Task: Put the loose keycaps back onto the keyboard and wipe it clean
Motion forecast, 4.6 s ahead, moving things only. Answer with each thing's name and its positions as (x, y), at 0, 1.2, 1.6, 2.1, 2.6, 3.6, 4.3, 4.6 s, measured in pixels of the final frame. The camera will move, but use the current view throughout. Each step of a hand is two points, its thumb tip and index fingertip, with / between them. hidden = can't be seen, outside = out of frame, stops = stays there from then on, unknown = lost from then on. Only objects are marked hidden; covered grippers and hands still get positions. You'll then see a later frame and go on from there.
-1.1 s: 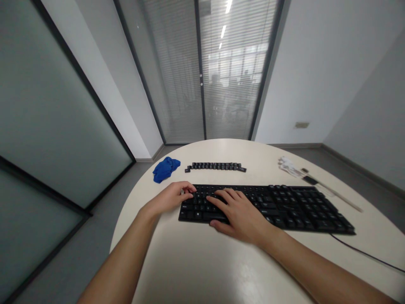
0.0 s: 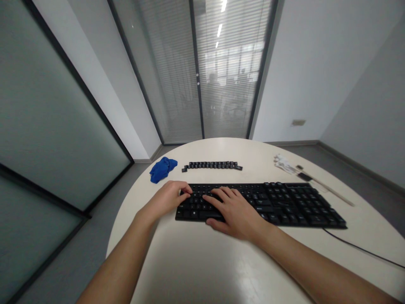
small black keycap: (184, 170) (184, 170) (184, 170) (184, 170) (184, 170) (184, 172) (182, 175) (181, 181)
left hand: (188, 194)/(192, 196) (191, 191)/(192, 184) (191, 191)/(192, 189) (191, 192)/(191, 195) (181, 178)/(183, 168) (182, 178)/(185, 168) (180, 176)/(182, 174) (178, 180)/(182, 180)

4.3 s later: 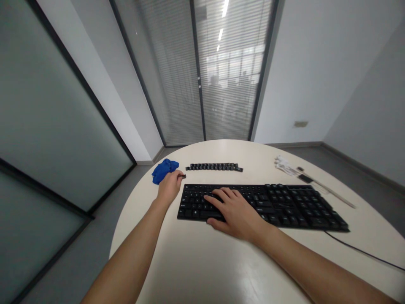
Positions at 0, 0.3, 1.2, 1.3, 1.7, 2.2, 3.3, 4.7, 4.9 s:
small black keycap: (184, 177) (182, 182) (182, 187) (183, 189) (184, 192) (184, 193) (185, 191) hidden hidden
left hand: (181, 178)/(183, 175) (180, 181)/(184, 182) (183, 190)/(185, 188) (183, 192)/(185, 190) (183, 196)/(187, 193) (183, 194)/(187, 193) (188, 194)/(187, 195) (184, 177)/(185, 178) (197, 183)/(198, 181)

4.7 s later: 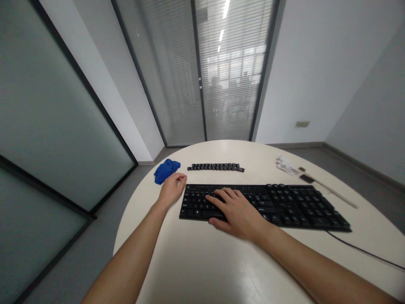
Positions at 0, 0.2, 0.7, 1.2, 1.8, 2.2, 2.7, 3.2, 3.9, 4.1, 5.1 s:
wide black keycap: (241, 170) (241, 170) (241, 170) (240, 170) (248, 171) (254, 187) (255, 191) stops
left hand: (186, 177)/(187, 178) (198, 183)/(200, 181) (228, 221)/(229, 193) (217, 222)/(220, 194) (218, 224)/(222, 195) (245, 221)/(244, 194) (255, 220)/(247, 197) stops
right hand: (211, 219)/(206, 197) (212, 219)/(206, 197) (237, 193)/(232, 182) (246, 172)/(247, 170) (251, 172)/(250, 170) (258, 188)/(251, 188) (257, 191)/(253, 191) (257, 193)/(252, 193) (259, 194)/(254, 194) stops

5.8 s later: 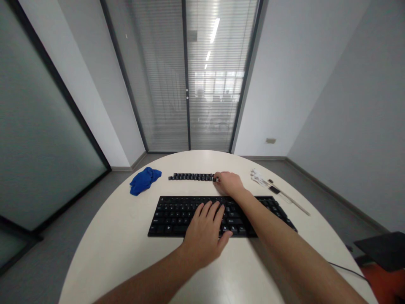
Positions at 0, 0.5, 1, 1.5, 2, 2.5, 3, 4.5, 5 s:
small black keycap: (215, 179) (221, 194) (224, 200) (224, 202) (226, 203) (225, 204) (226, 204) (224, 201) hidden
right hand: (216, 182)/(215, 179) (221, 194)/(220, 194) (223, 202)/(223, 202) (226, 203)/(222, 201) (226, 204)/(223, 204) (226, 204)/(224, 206) (226, 204)/(224, 206) (228, 199)/(222, 201) (220, 187)/(217, 185)

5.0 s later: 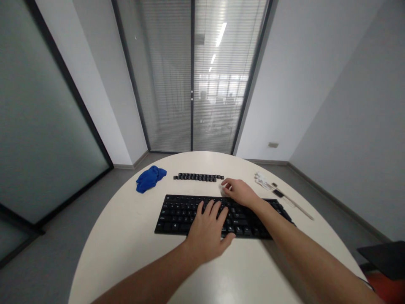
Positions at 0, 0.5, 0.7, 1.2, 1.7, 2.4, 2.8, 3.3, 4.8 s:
small black keycap: (215, 180) (216, 180) (222, 185) (226, 198) (224, 201) stops
right hand: (224, 189)/(222, 186) (218, 184)/(217, 181) (222, 187)/(222, 186) (226, 202)/(225, 201) (224, 205)/(220, 203) (226, 205)/(223, 202) (226, 204)/(221, 202) (225, 201)/(222, 202) (227, 205)/(223, 205)

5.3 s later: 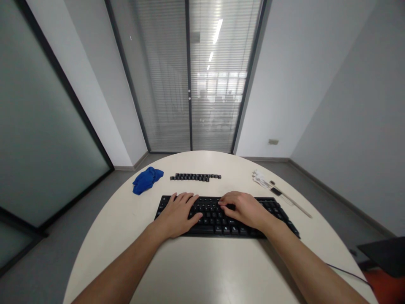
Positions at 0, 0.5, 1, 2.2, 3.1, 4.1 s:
small black keycap: (208, 180) (208, 180) (209, 180) (217, 196) (214, 199) (214, 203)
right hand: (223, 207)/(219, 208) (222, 207)/(219, 209) (216, 186)/(212, 181) (217, 200)/(217, 196) (215, 202)/(213, 202) (216, 207)/(213, 208)

